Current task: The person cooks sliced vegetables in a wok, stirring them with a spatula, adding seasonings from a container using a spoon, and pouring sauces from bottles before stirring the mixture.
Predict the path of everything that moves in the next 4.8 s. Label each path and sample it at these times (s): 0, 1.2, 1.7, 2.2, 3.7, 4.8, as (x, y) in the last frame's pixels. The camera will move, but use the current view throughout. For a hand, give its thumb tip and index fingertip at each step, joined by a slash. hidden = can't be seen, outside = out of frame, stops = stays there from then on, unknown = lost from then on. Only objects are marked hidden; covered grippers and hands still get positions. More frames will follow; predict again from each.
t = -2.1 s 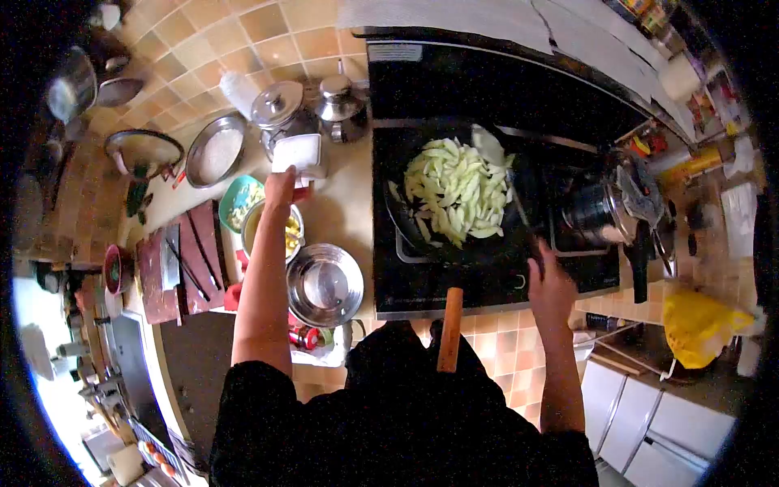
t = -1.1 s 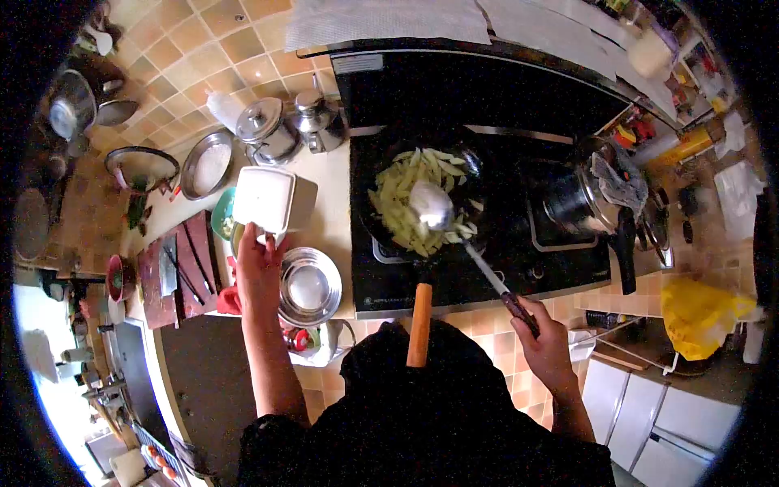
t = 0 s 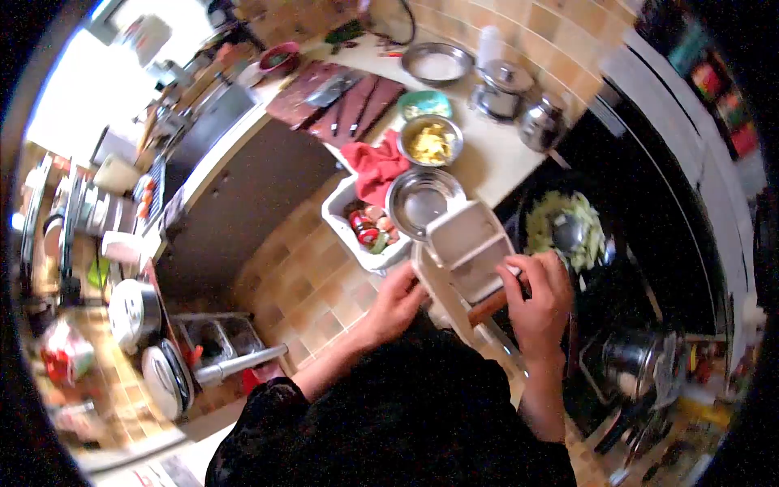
white lidded seasoning box: (464, 258) (484, 255) (478, 247) (482, 245) (475, 235) (495, 121)
small white plastic spoon: (509, 269) (509, 278) (607, 228) (513, 265) (495, 255) hidden
left hand: (429, 283)/(437, 271) (450, 274)/(458, 260) (440, 268)/(447, 255) (445, 267)/(452, 256) (442, 254)/(449, 252) (494, 136)/(479, 140)
right hand: (503, 271)/(514, 260) (530, 284)/(535, 281) (614, 245)/(619, 244) (532, 276)/(540, 271) (508, 260)/(518, 255) (566, 328)/(580, 321)

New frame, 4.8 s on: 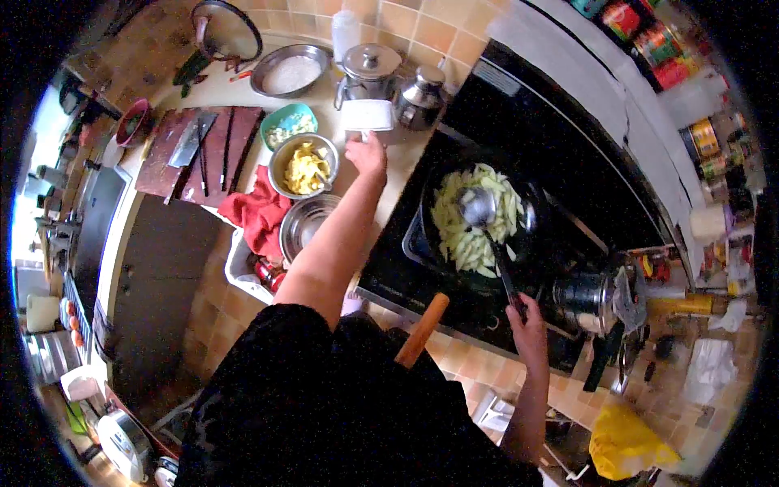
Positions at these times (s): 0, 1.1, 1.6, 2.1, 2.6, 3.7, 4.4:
metal spatula with dark red handle: (498, 253) (566, 242) (518, 264) (537, 254) (568, 243) (541, 276) (515, 268)
sliced pale green vegetables: (477, 218) (465, 228) (463, 207) (480, 207) (467, 225) (482, 218) (488, 214)
left hand: (371, 132)/(356, 139) (431, 332)/(432, 337) stops
right hand: (510, 309)/(521, 295) (605, 271)/(605, 252) (552, 290)/(548, 291) (560, 282)/(567, 272) (591, 263)/(597, 251) (580, 329)/(575, 300) (536, 312)/(544, 290)

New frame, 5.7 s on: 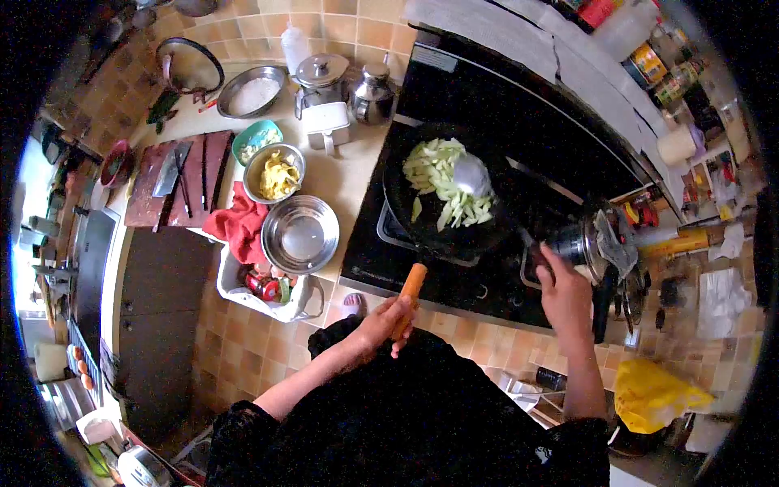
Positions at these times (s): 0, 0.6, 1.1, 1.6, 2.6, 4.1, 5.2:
metal spatula with dark red handle: (509, 217) (493, 203) (528, 211) (475, 188) (544, 213) (515, 232) (494, 227)
sliced pale green vegetables: (447, 181) (444, 178) (436, 203) (435, 211) (446, 183) (452, 182) (438, 191)
right hand: (542, 269)/(545, 245) (519, 232)/(526, 229) (565, 253)/(572, 236) (518, 209)/(508, 196) (568, 249)/(574, 235) (552, 248)/(556, 255) (537, 262)/(542, 243)

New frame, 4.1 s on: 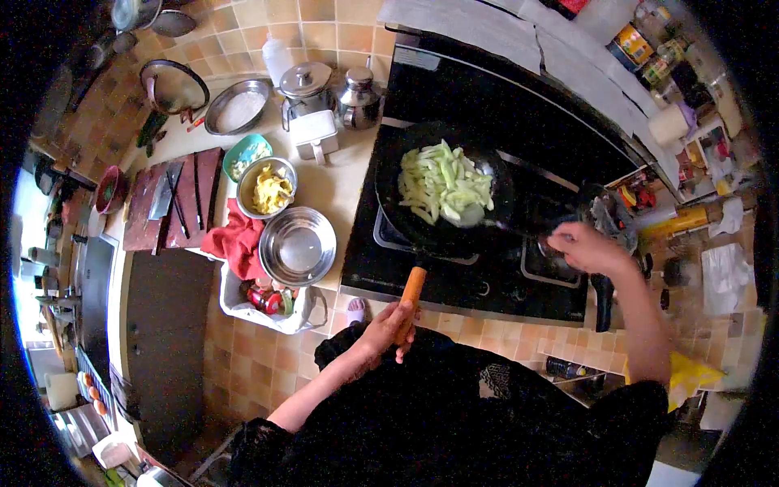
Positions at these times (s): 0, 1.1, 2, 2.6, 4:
metal spatula with dark red handle: (511, 228) (489, 225) (484, 211) (494, 200) (520, 195)
sliced pale green vegetables: (444, 183) (430, 194) (433, 190) (430, 189) (426, 181)
right hand: (550, 241)/(555, 248) (536, 257)/(539, 237) (553, 241)/(532, 223) (558, 227)/(538, 208) (558, 220)/(560, 206)

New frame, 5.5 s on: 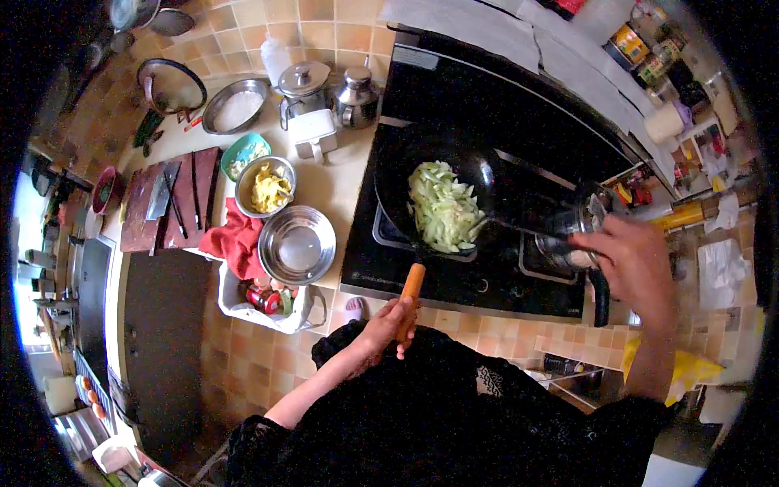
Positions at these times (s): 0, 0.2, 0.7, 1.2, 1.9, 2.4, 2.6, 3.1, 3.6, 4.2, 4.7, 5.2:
metal spatula with dark red handle: (514, 228) (496, 225) (484, 207) (468, 244) (470, 249) (480, 216) (461, 244) (515, 239) (485, 217) (502, 199) (483, 248) (494, 252)
sliced pale green vegetables: (444, 207) (440, 198) (428, 178) (424, 198) (437, 191) (436, 193) (437, 197) (446, 191) (434, 191) (444, 186) stops
left hand: (409, 296)/(416, 308) (410, 297)/(416, 311) (411, 296)/(419, 310) (408, 296)/(416, 309) (409, 296)/(417, 310) (407, 299)/(415, 308) (405, 300)/(414, 306) (408, 299)/(417, 307) (405, 300)/(414, 306) (407, 301)/(415, 308) (343, 151)/(326, 131) outside
right hand: (601, 255)/(584, 238) (550, 256)/(540, 242) (508, 248)/(512, 242) (500, 287)/(506, 268) (502, 303)/(510, 284) (506, 262)/(513, 248) (494, 294)/(501, 275) (539, 289)/(546, 272) (517, 258)/(521, 245) (521, 242)/(526, 224) (525, 303)/(530, 283) (508, 314)/(518, 296)

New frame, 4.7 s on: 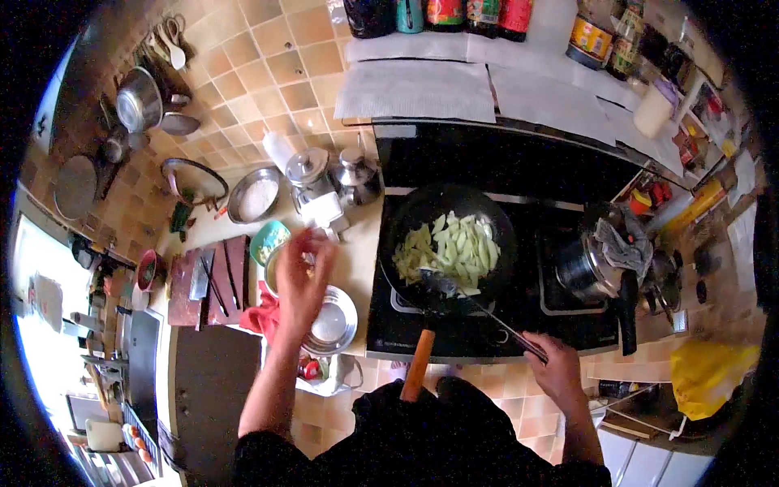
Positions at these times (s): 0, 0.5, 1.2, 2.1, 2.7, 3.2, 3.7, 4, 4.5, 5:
metal spatula with dark red handle: (481, 307) (499, 306) (495, 284) (473, 288) stops
dark sauce bottle with red and yellow label: (369, 12) outside (333, 15) (334, 365) (400, 373) (389, 361) (396, 319) (402, 314) (402, 311) (401, 302)
red bottle cap: hidden hidden hidden (306, 344) (454, 361) (471, 352) (540, 339) (540, 343) (534, 344) (528, 348)
left hand: (327, 249)/(313, 232) outside outside (362, 384)/(314, 354) (394, 392)/(380, 355) (387, 382)/(370, 347) (389, 346)/(366, 315) (391, 340)/(371, 312) (389, 337)/(369, 311) (395, 334)/(369, 303)
right hand: (529, 353)/(532, 333) (519, 364)/(527, 345) (515, 331)/(520, 312) (507, 325)/(507, 322) (443, 365)/(462, 356) (461, 360)/(462, 341) (528, 348)/(542, 329) (530, 353)/(542, 334) (524, 352)/(537, 335) (518, 355)/(530, 339)

